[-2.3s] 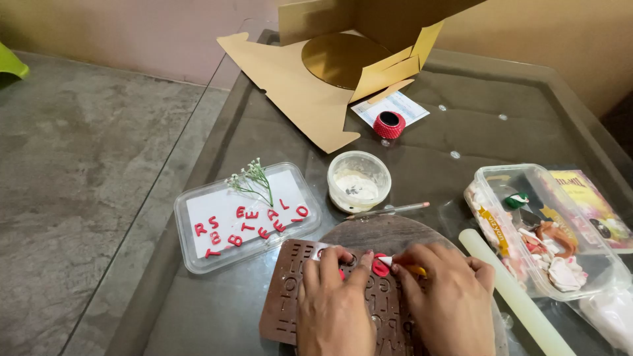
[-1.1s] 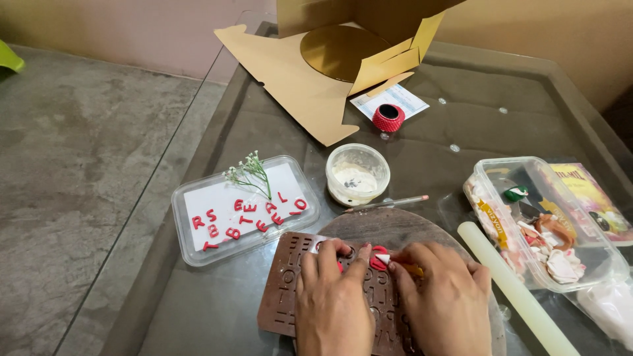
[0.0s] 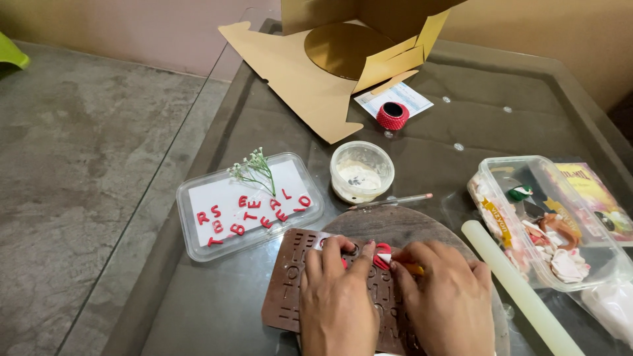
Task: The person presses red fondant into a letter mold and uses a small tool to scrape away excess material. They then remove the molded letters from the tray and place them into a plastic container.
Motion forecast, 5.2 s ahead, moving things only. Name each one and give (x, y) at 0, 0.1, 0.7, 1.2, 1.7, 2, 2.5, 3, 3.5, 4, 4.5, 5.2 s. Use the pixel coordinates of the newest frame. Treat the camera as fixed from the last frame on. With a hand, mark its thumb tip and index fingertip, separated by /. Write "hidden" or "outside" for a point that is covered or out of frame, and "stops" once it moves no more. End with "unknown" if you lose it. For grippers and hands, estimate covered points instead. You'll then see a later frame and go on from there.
yellow modeling tool with white tip: (418, 269) (418, 270) (424, 272) (426, 266) (415, 265) (421, 268) (422, 279) (419, 284) (389, 286) (421, 277) (408, 270) (460, 261)
lump of red fondant: (382, 256) (382, 256) (382, 256) (382, 256) (382, 256) (379, 265) (381, 267) (375, 270) (357, 264) (361, 257) (373, 253) (431, 252)
left hand: (359, 283)/(371, 240) (359, 279)/(372, 239) (361, 281)/(372, 240) (359, 285)/(371, 241) (360, 282)/(372, 244) (359, 282)/(369, 244) (359, 280)/(369, 243) (358, 289)/(368, 243) (344, 273)/(346, 236) (352, 245)/(361, 226) (336, 230)/(350, 216) (367, 282)/(365, 243)
right hand: (393, 266)/(402, 259) (390, 269)/(400, 261) (397, 266)/(405, 257) (402, 257)/(410, 249) (404, 268)/(390, 235) (401, 266)/(394, 250) (400, 278)/(391, 252) (388, 285)/(396, 266) (370, 287)/(361, 254) (380, 259)/(373, 253) (396, 264)/(382, 227) (438, 246)/(440, 219)

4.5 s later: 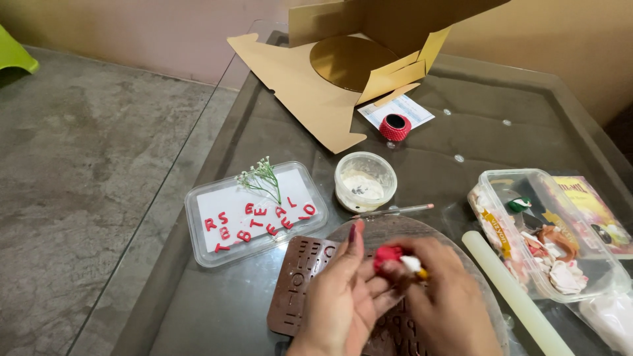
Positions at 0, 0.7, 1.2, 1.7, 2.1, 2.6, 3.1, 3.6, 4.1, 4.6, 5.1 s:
brown silicone letter mold: (354, 298) (359, 297) (361, 298) (357, 296) (361, 294) (369, 294) (369, 293) (368, 293) (345, 286) (336, 282) (336, 282)
yellow modeling tool with white tip: (424, 275) (473, 269) (441, 263) (443, 257) stops
lump of red fondant: (387, 258) (442, 260) (449, 258) (456, 256) stops
red fondant letter B: (390, 265) (390, 265) (390, 265) (360, 259) (372, 260) (383, 260) (388, 263) (393, 267) (386, 271) (379, 272) (369, 266)
left hand: (349, 235)/(362, 222) (379, 287)/(377, 249) (368, 283)/(351, 240) (353, 278)/(339, 260) (352, 266)/(357, 254) (359, 269)/(369, 254) (361, 270)/(373, 255) (360, 271)/(375, 255) (325, 250)/(316, 227) (357, 252)/(375, 248) (355, 259)/(372, 243)
right hand: (408, 270)/(395, 234) (449, 254)/(451, 227) (439, 278)/(431, 234) (370, 276)/(376, 243) (371, 275)/(376, 245) (378, 269)/(379, 250) (390, 265)/(379, 252) (421, 261)/(391, 247) (402, 278)/(393, 236) (397, 276)/(388, 214) (391, 283)/(384, 257)

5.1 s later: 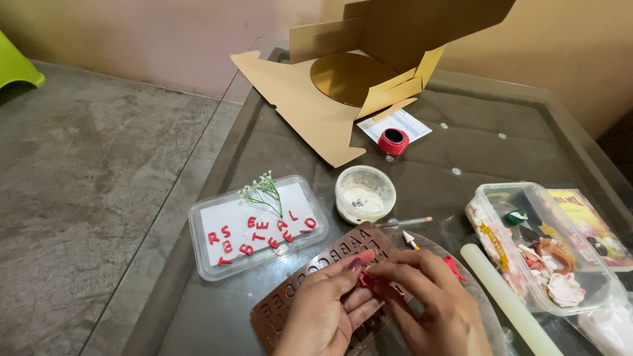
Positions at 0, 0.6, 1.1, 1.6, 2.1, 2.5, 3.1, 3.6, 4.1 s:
lump of red fondant: (452, 266) (452, 266) (452, 266) (452, 266) (452, 266) (452, 266) (449, 267) (446, 267) (408, 267)
left hand: (351, 272)/(368, 256) (350, 258)/(370, 261) (336, 248)/(360, 259) (350, 261)/(374, 268) (337, 242)/(367, 259) (326, 235)/(365, 260) (328, 236)/(367, 257) (337, 237)/(370, 260) (373, 259)/(385, 266)
right hand: (387, 297)/(380, 270) (377, 294)/(379, 266) (378, 306)/(375, 283) (375, 303)/(377, 281) (369, 301)/(369, 270) (367, 303)/(366, 277) (422, 274)/(414, 249) (449, 270)/(460, 254) (421, 281)/(414, 258)

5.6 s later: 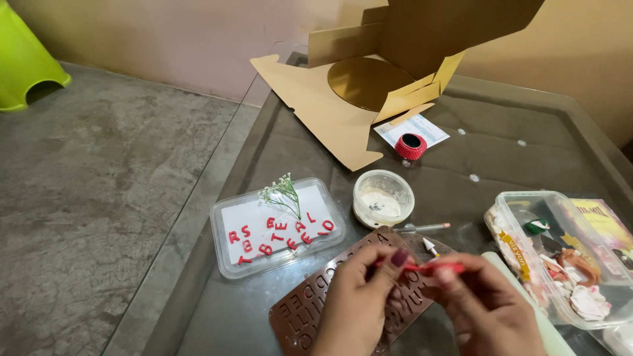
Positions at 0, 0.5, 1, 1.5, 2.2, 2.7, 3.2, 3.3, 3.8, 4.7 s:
brown silicone letter mold: (354, 297) (354, 297) (354, 297) (354, 297) (365, 307) (364, 310) (366, 311) (366, 311) (368, 313) (367, 318)
lump of red fondant: (435, 268) (433, 274) (435, 285) (426, 275) (459, 265) (487, 288) stops
small piece of red fondant: hidden (388, 264) (402, 277) hidden hidden (411, 281) (395, 284) (387, 285) (396, 270) (381, 275)
left hand: (398, 257)/(407, 263) (377, 266)/(382, 258) (393, 266)/(395, 271) (400, 266)/(397, 269) (356, 290)/(359, 245) (354, 291)/(343, 267) (353, 283)/(354, 263) (353, 282)/(358, 262) (349, 283)/(363, 263) (359, 287)/(371, 262)
right hand: (452, 275)/(442, 263) (449, 266)/(429, 249) (449, 275)/(434, 272) (417, 292)/(418, 261) (463, 271)/(460, 249) (411, 286)/(410, 269) (407, 291)/(394, 270) (394, 284)/(384, 266) (406, 269)/(402, 260) (381, 278)/(397, 260)

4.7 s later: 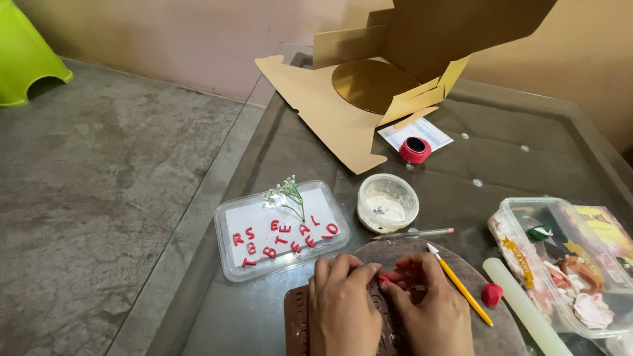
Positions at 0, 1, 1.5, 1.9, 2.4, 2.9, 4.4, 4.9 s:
lump of red fondant: (492, 295) (492, 295) (492, 295) (490, 294) (489, 292) (481, 289) (477, 293) (477, 293)
small piece of red fondant: (386, 279) (399, 283) (406, 285) (391, 272) (392, 278) (395, 280) (384, 280) (384, 278)
left hand: (363, 290)/(376, 266) (390, 272)/(382, 286) (394, 273)/(388, 287) (382, 257)/(391, 278) (383, 272)/(392, 265) (387, 274)/(394, 272) (366, 293)/(367, 265) (380, 272)/(367, 267)
right hand: (385, 281)/(402, 264) (398, 292)/(410, 246) (406, 293)/(424, 263) (489, 268)/(479, 259) (492, 287)/(500, 281) (479, 294)/(487, 277) (397, 291)/(392, 271) (409, 298)/(420, 269)

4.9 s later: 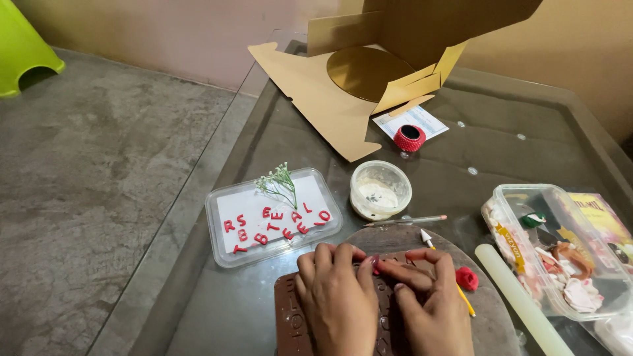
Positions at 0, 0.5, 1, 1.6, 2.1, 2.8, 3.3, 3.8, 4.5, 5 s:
yellow modeling tool with white tip: (453, 279) (453, 279) (446, 272) (416, 270) (414, 272) (412, 271) (412, 268) (412, 267) (412, 269) (416, 273)
left hand: (371, 259)/(358, 255) (370, 258)/(356, 256) (367, 265)/(353, 257) (366, 266)/(354, 260) (358, 256)/(351, 251) (370, 287)/(356, 256) (372, 286)/(358, 258) (370, 289)/(358, 256) stops
right hand: (400, 285)/(411, 256) (400, 285)/(402, 258) (438, 271)/(447, 246) (406, 278)/(398, 257) (407, 286)/(391, 261) (409, 284)/(388, 260) (398, 276)/(388, 261) (398, 276)/(387, 259) (405, 283)/(388, 259) (413, 291)/(391, 266)

